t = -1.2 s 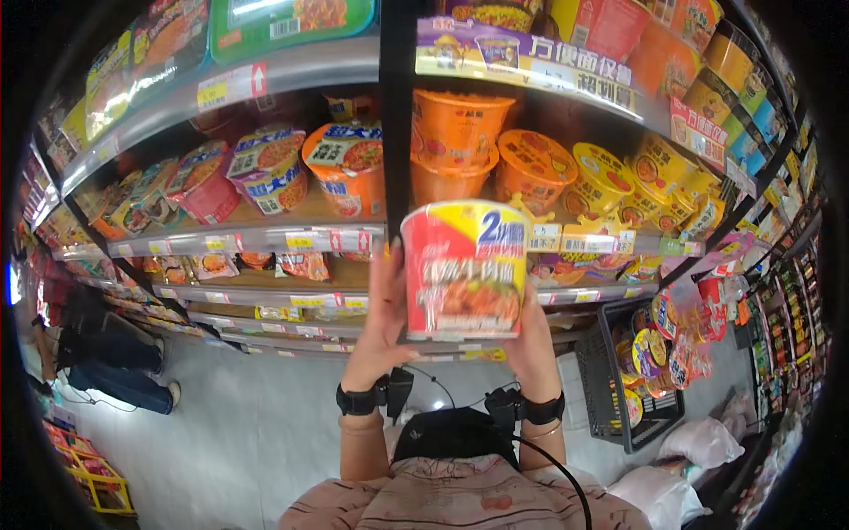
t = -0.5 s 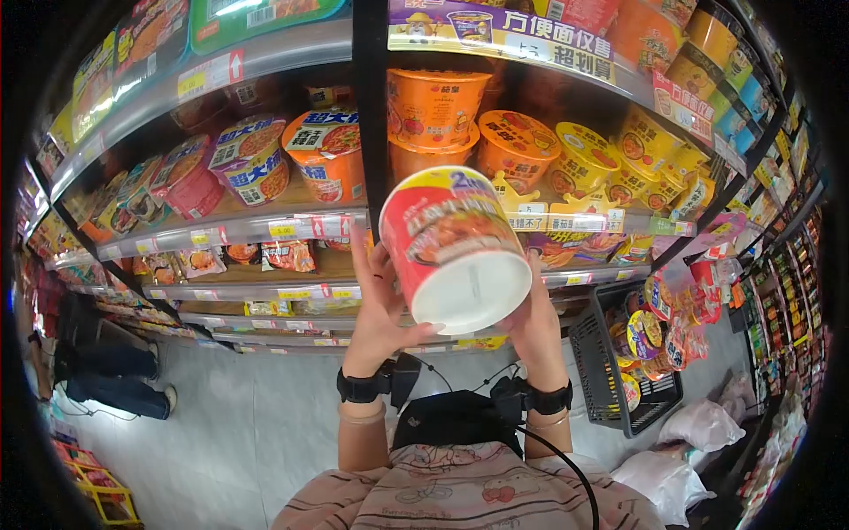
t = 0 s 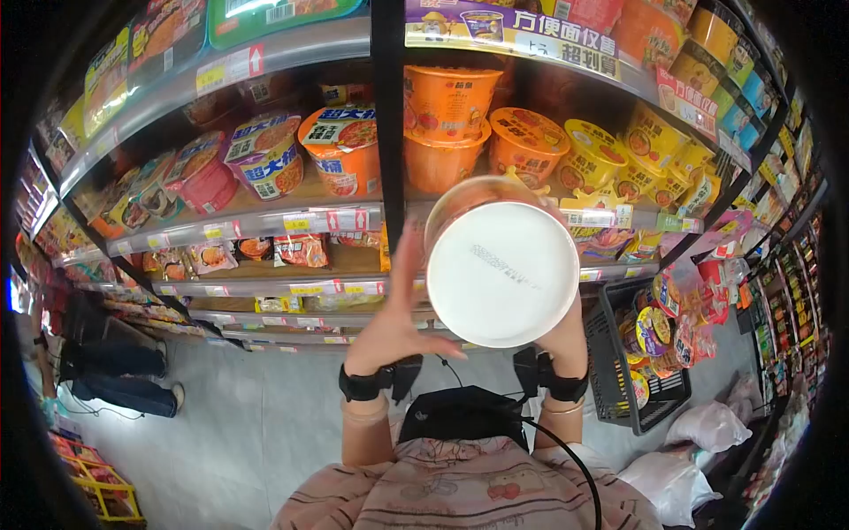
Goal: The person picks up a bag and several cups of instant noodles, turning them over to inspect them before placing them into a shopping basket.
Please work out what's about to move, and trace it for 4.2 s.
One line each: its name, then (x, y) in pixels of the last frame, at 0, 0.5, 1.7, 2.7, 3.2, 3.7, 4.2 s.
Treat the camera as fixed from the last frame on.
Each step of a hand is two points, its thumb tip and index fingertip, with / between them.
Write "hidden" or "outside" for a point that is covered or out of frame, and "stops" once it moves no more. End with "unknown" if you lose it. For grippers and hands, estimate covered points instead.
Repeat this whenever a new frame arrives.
red instant noodle cup: (500, 265) (441, 316) (432, 297) (532, 259) (540, 284) (632, 277) (641, 296)
left hand: (460, 352)/(423, 243) (418, 372)/(400, 256) (414, 369)/(392, 243) (444, 267)/(440, 238) (515, 321)/(483, 268) (631, 341)/(592, 271) (625, 332)/(587, 268)
right hand: (492, 312)/(554, 219) (453, 369)/(486, 268) (447, 353)/(482, 255) (537, 312)/(568, 246) (606, 303)/(627, 239) (616, 335)/(644, 261) (636, 339)/(640, 263)

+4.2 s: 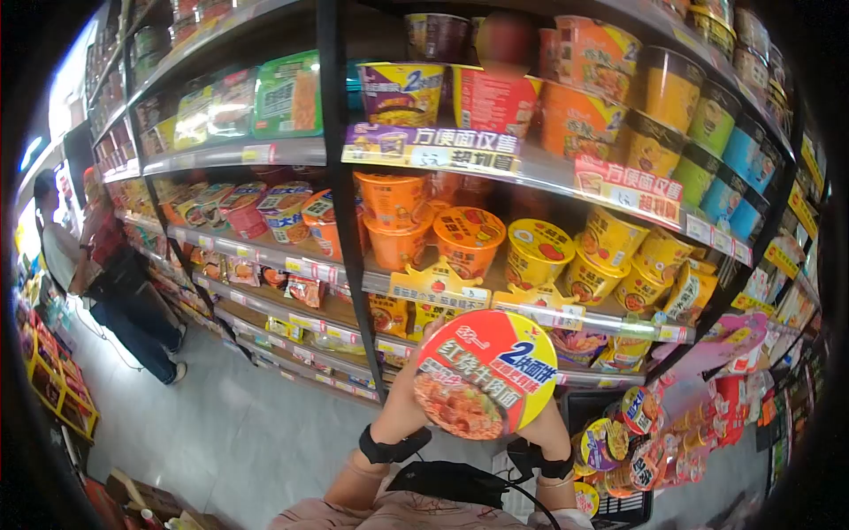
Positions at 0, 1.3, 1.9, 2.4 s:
red instant noodle cup: (484, 375) (485, 36) (494, 31) (476, 30)
left hand: (463, 404)/(437, 338) (474, 84)/(450, 17) (496, 21)/(461, 17) (394, 95)/(388, 57)
right hand: (487, 420)/(522, 352) (516, 89)/(559, 26) (508, 25)/(544, 20) (571, 156)/(598, 114)

